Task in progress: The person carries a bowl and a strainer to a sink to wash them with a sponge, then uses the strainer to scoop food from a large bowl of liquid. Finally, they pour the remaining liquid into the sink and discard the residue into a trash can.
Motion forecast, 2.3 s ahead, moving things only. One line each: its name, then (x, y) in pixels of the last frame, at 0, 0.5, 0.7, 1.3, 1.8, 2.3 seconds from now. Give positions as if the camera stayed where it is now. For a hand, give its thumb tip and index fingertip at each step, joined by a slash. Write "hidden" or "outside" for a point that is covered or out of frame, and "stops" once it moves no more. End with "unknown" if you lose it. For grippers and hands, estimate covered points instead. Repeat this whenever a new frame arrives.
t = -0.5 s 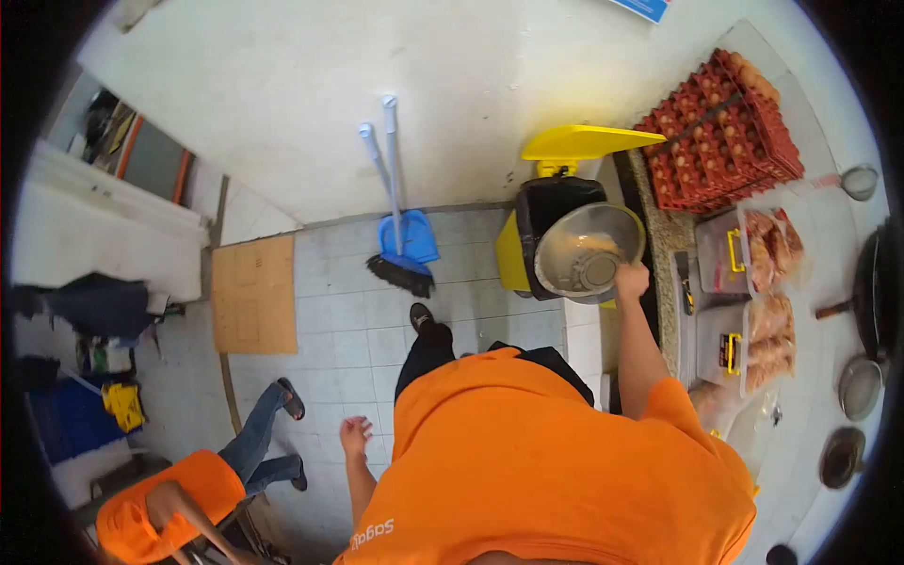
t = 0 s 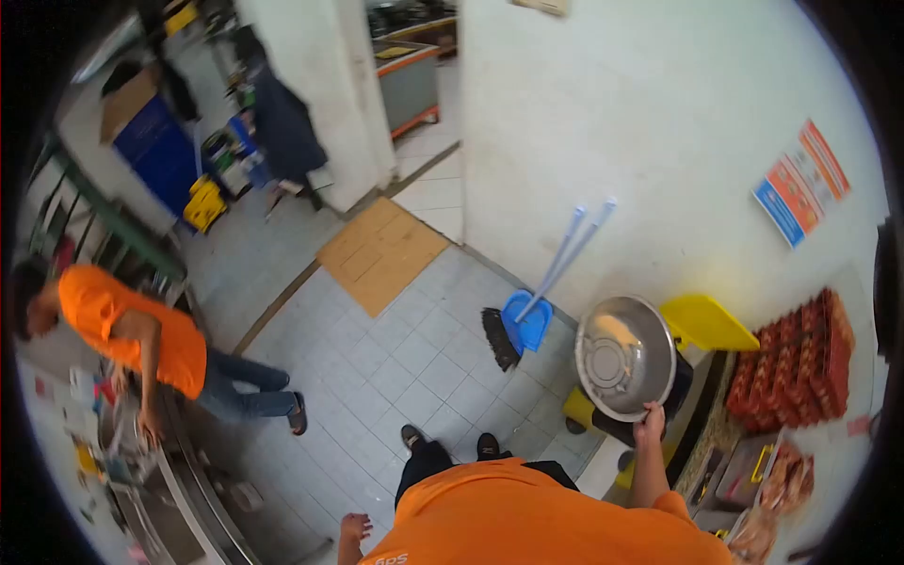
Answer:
large stainless steel bowl: (624, 357) (335, 426) (249, 489) outside outside (164, 550)
left hand: (365, 512)/(367, 513) outside outside outside outside (170, 554)/(169, 556)
right hand: (644, 403)/(647, 394) (386, 422)/(387, 411) (270, 469)/(268, 459) (193, 545)/(196, 546) (191, 532)/(193, 531) (168, 522)/(169, 521)

